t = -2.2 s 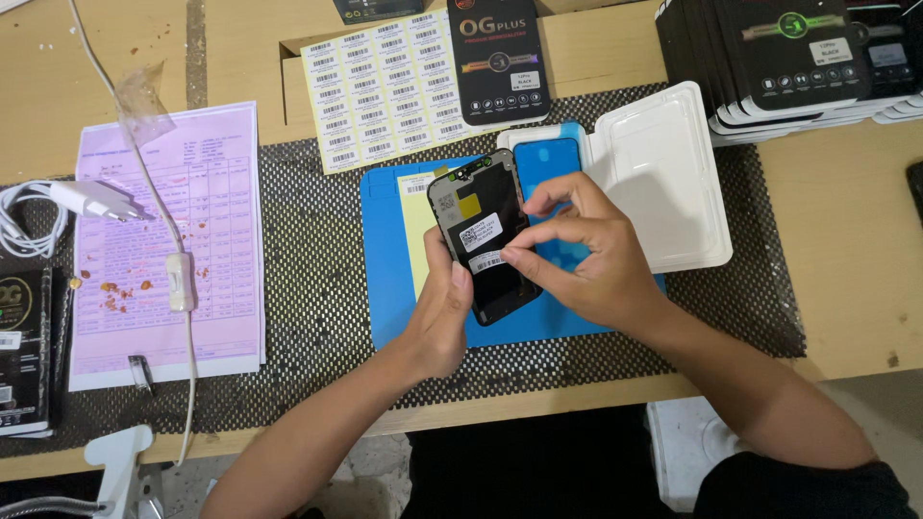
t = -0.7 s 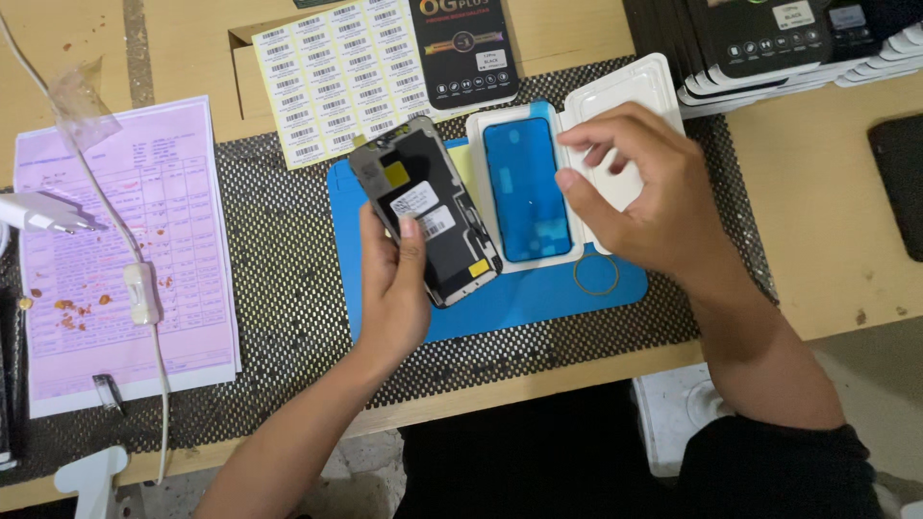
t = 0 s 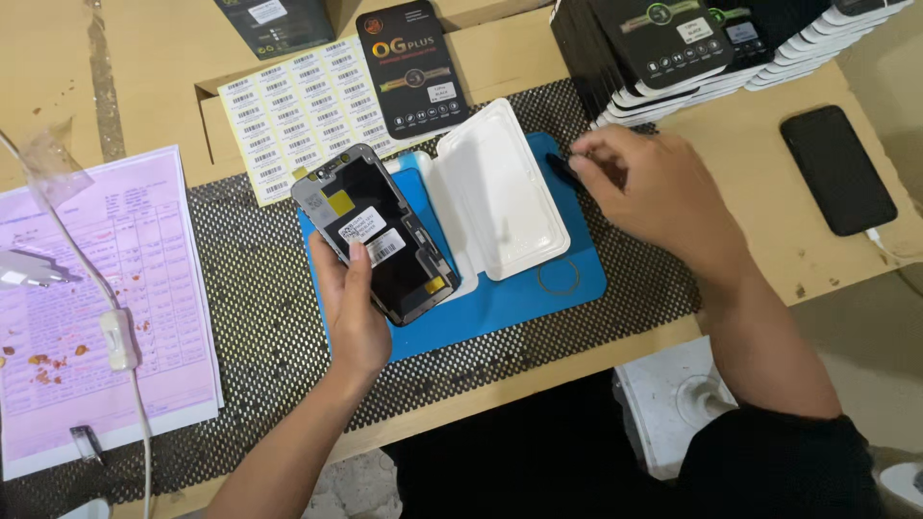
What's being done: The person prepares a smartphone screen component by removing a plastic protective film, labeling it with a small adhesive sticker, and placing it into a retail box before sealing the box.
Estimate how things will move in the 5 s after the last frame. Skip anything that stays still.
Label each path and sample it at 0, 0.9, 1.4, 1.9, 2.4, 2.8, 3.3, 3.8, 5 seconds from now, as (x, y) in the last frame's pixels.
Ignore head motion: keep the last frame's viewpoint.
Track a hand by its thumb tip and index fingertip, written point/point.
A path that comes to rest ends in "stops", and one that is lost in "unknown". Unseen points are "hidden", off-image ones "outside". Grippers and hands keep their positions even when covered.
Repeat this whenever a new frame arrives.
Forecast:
smartphone screen assembly: (375, 234) (459, 272) (460, 285) (452, 267) (470, 268) stops
black OG Plus box with white tray: (469, 202) (469, 202) (358, 197) (340, 180) stops
black ballpoint pen: (568, 173) (627, 218) (493, 195) (520, 193) (503, 217) (518, 187) (505, 188) (504, 202) (510, 204)
left hand: (357, 255)/(341, 211) (455, 291)/(453, 248) (462, 307)/(460, 256) (437, 269)/(437, 254) (442, 266)/(405, 218) (479, 317)/(461, 244) (474, 312)/(458, 263) (478, 312)/(447, 260) (478, 311)/(447, 261)
right hand: (580, 173)/(577, 163) (596, 186)/(576, 151) (455, 192)/(461, 170) (475, 210)/(483, 208) (490, 257)/(492, 244) (516, 185)/(491, 182) (476, 246)/(492, 232) (479, 255)/(508, 255) (479, 253)/(506, 256)

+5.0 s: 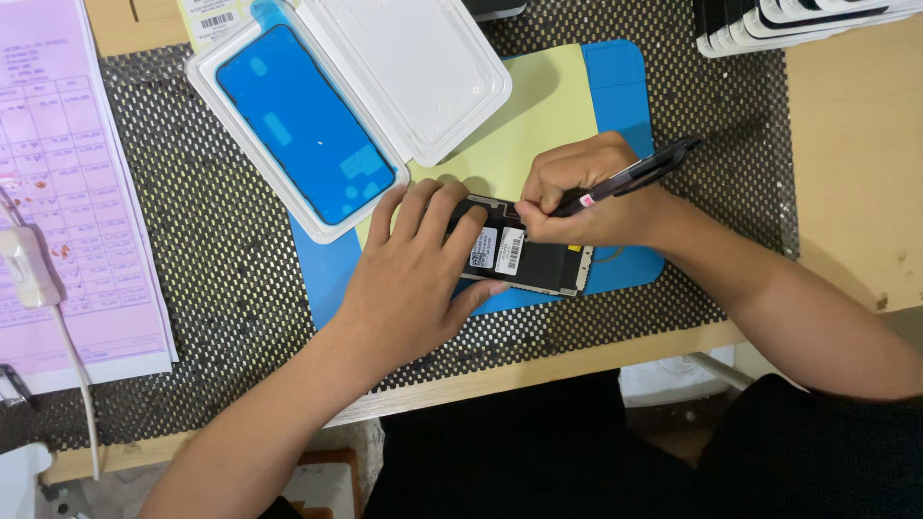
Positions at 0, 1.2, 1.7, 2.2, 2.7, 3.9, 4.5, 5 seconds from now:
smartphone screen assembly: (511, 245) (507, 248) (509, 266) (532, 261) (558, 64) (452, 197) stops
black OG Plus box with white tray: (349, 98) (349, 98) (349, 98) (349, 98) (359, 95) (375, 201) (377, 207) (374, 200)
black ballpoint pen: (617, 185) (633, 171) (577, 141) (576, 174) stops
left hand: (510, 293)/(478, 222) (509, 298)/(487, 206) (506, 326)/(498, 234) (512, 342)/(497, 228) (407, 229)/(415, 182) (455, 341)/(409, 154) (453, 333)/(409, 158) (466, 318)/(446, 187)
right hand: (520, 213)/(558, 225) (526, 203)/(573, 220) (589, 145)/(613, 110) (591, 261)/(543, 205) (617, 144)/(615, 45) (507, 284)/(490, 167) (497, 279)/(494, 164) (492, 268)/(495, 170)

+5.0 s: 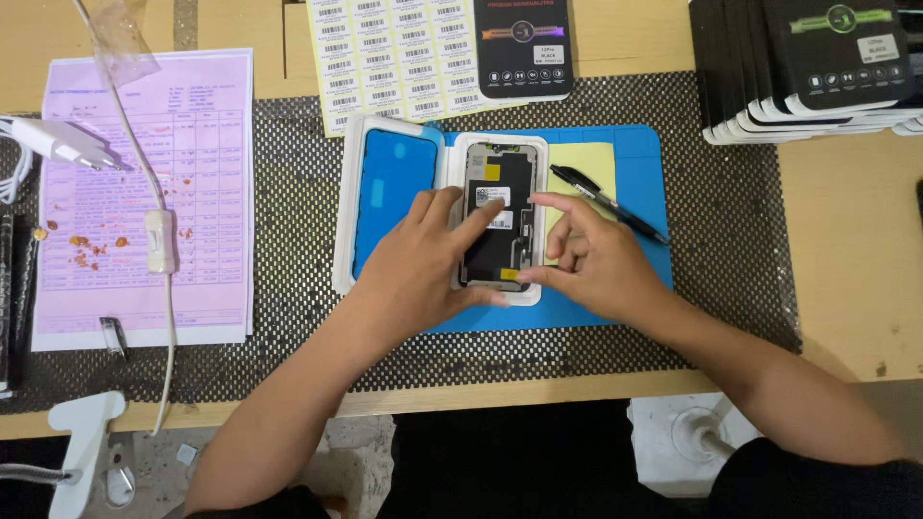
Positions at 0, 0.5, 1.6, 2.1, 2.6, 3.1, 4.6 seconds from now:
black OG Plus box with white tray: (444, 212) (438, 212) (438, 212) (438, 212) (438, 212) (438, 212) (497, 217)
left hand: (502, 318)/(500, 209) (491, 287)/(489, 239) (491, 260)/(495, 249) (481, 263)/(516, 240) (476, 263)/(500, 248) (470, 262)/(492, 243) (552, 351)/(557, 272)
right hand: (527, 282)/(537, 205) (531, 270)/(524, 246) (525, 252)/(522, 252) (525, 256)/(533, 258) (522, 256)/(524, 258) (517, 258)/(519, 260) (569, 232)/(563, 228)

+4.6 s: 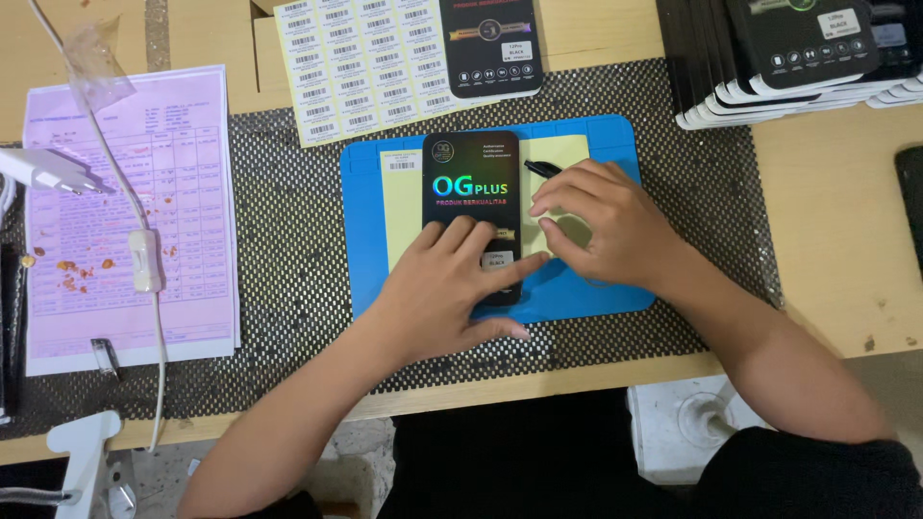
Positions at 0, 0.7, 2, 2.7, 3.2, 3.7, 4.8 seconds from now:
black OG Plus box with white tray: (472, 216) (467, 217) (486, 219) outside outside outside outside
left hand: (532, 346)/(534, 267) (418, 271)/(462, 253) (459, 223)/(434, 209) (476, 262)/(491, 179) (498, 269)/(509, 212) (409, 202)/(406, 172) (466, 245)/(453, 218)
right hand: (545, 227)/(538, 223) (519, 246)/(515, 216) (517, 262)/(526, 210) (646, 147)/(791, 24) (763, 38)/outside (649, 128)/(655, 104) (516, 147)/(515, 96)

